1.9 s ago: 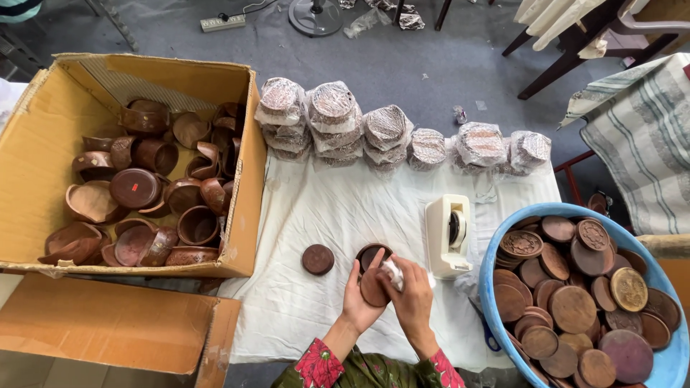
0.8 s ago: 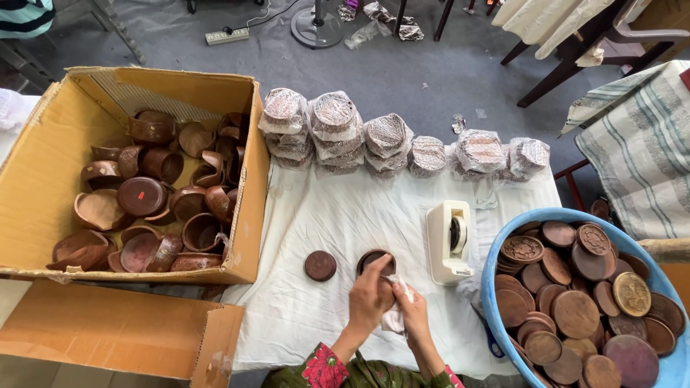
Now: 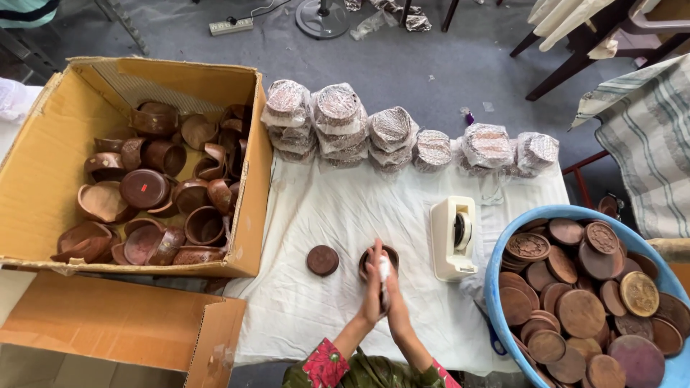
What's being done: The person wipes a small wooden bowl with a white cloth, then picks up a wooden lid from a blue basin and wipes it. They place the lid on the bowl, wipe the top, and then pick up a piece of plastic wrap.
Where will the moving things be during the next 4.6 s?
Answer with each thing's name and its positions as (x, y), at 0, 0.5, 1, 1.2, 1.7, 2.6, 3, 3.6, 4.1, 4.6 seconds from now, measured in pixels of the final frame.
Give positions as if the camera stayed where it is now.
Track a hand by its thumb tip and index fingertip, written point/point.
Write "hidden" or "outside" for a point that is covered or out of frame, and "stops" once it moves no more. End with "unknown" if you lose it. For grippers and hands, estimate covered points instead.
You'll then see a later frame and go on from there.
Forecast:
white cloth: (384, 269) (389, 315) (422, 296) (431, 295) (420, 300) (404, 296) (374, 290) (386, 280) (400, 291) (366, 280)
round wooden lid: (384, 296) (384, 290) (385, 285) (380, 263) (380, 257) stops
round wooden lid: (321, 260) (321, 260) (321, 260) (321, 260) (321, 260) (384, 293) (371, 275) (377, 286) (382, 295) (381, 296)
left hand: (362, 265)/(378, 243) (397, 304)/(378, 258) (383, 293)/(380, 285) (375, 284)/(376, 264) (374, 280)/(369, 255) (367, 270)/(380, 254) (352, 256)/(377, 245) (388, 284)/(374, 244) (363, 262)/(380, 250) (347, 259)/(367, 238)
right hand: (390, 279)/(385, 257) (387, 297)/(381, 301) (415, 288)/(423, 280) (430, 286)/(434, 280) (422, 288)/(423, 282) (394, 287)/(394, 280) (366, 308)/(362, 280) (395, 280)/(384, 272) (394, 286)/(393, 274) (372, 297)/(369, 269)

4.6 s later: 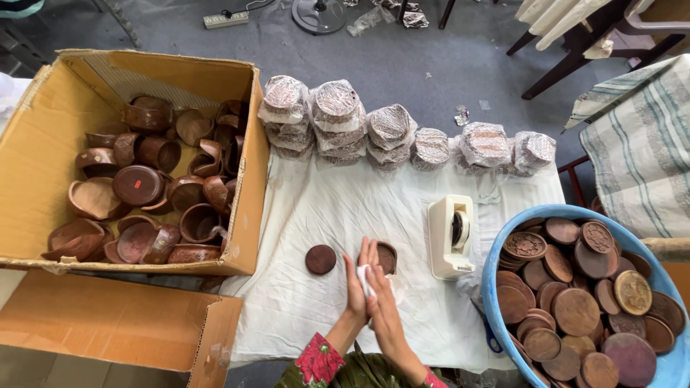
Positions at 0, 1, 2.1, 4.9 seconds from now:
white cloth: (367, 280) (392, 300) (400, 299) (405, 271)
round wooden lid: (381, 296) (380, 298) (383, 301) (379, 251)
left hand: (347, 258)/(367, 237) (380, 270)/(370, 245) (387, 275)/(378, 250) outside
right hand: (372, 297)/(370, 269) (390, 281)/(382, 280) (392, 289)/(393, 284) (404, 272)/(400, 259)

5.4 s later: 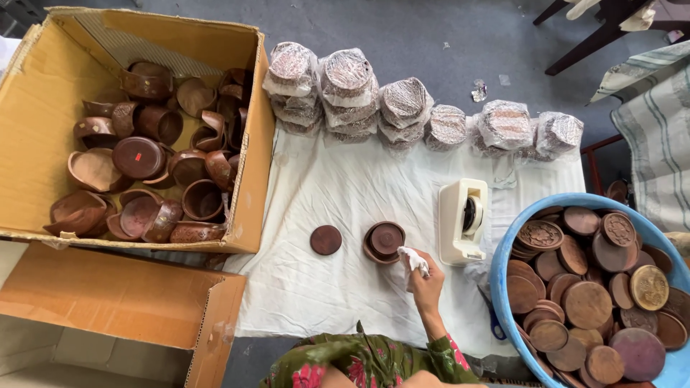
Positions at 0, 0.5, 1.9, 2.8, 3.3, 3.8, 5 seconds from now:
white cloth: (413, 262) (411, 266) (413, 272) (382, 270) (398, 284) (400, 263) (393, 285)
round wooden lid: (326, 239) (326, 239) (395, 265) (393, 270) (392, 273) hidden (386, 281)
right hand: (412, 261)/(410, 251) (410, 261)/(409, 254) (407, 257)/(404, 249) (376, 281)/(387, 246) (401, 269)/(386, 265) (405, 264)/(392, 250) (396, 272)/(384, 267)

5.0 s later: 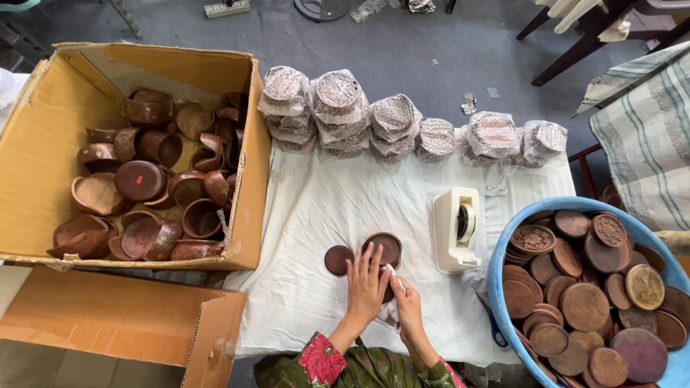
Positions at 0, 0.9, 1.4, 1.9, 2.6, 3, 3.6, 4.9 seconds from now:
white cloth: (392, 293) (428, 298) (409, 290) (398, 278) (390, 283) (387, 279) (391, 277) (398, 291)
round wooden lid: (385, 289) (384, 250) stops
round wooden lid: (339, 260) (339, 260) (339, 260) (339, 260) (339, 260) (339, 260) (336, 263) (339, 279)
left hand: (389, 272)/(379, 246) (398, 284)/(395, 251) (372, 263)/(368, 245) (374, 258)/(355, 233) (363, 264)/(358, 243) (357, 265)/(356, 248) (346, 271)/(331, 246) (337, 273)/(338, 269)
right hand: (394, 279)/(382, 276) (433, 279)/(432, 278) (406, 274)/(407, 262) (396, 270)/(406, 247) (391, 284)/(386, 266) (391, 285)/(388, 267) (397, 278)/(393, 269) (393, 293)/(398, 265)

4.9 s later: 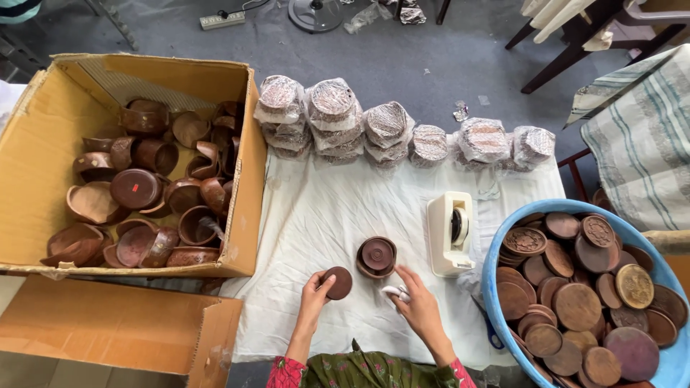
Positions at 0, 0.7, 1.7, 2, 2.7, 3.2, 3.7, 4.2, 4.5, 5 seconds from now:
white cloth: (396, 293) (487, 296) (397, 289) (399, 291) (545, 287) (536, 292) stops
round wooden lid: (336, 282) (378, 253) (378, 253) (379, 250) (371, 255) (369, 258) (376, 261) (376, 255) (372, 250) (380, 254)
left hand: (334, 276)/(335, 273) (372, 281)/(361, 254) (369, 284)/(359, 242) (380, 278)/(369, 228) (382, 281)/(359, 239) (383, 283)/(352, 246) (357, 264)/(354, 250) (367, 280)/(353, 243) (367, 272)/(354, 239) (370, 266)/(391, 226)
right hand: (390, 295)/(394, 267) (483, 294)/(495, 281) (391, 290)/(408, 259) (393, 293)/(406, 264) (523, 278)/(544, 283) (487, 276)/(510, 266) (391, 266)/(395, 252) (383, 283)/(397, 241) (382, 278)/(392, 241) (375, 281)/(392, 239)

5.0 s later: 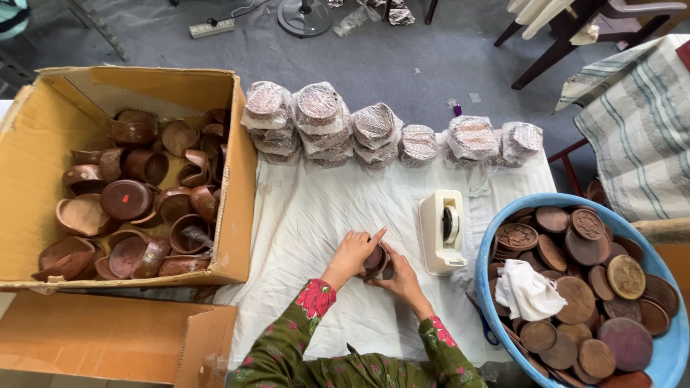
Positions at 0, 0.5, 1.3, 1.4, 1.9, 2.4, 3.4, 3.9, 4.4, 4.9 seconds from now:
piece of clear plastic wrap: hidden hidden hidden hidden hidden hidden hidden hidden (474, 366) (413, 384)
left hand: (363, 269)/(382, 227) (363, 270)/(379, 232) (368, 277)/(363, 230) (364, 270)/(349, 233) (355, 272)/(345, 251) (357, 271)/(339, 256) (371, 310)/(357, 294) (372, 311)/(359, 297) (371, 311)/(357, 296) (369, 309)/(352, 292)
right hand: (368, 283)/(384, 240) (367, 282)/(384, 240) (367, 282)/(383, 239) (366, 282)/(383, 239) (370, 286)/(384, 242) (401, 296)/(402, 287) (459, 355)/(465, 343) (512, 348)/(527, 353) (482, 357)/(478, 354) (432, 382)/(429, 386)

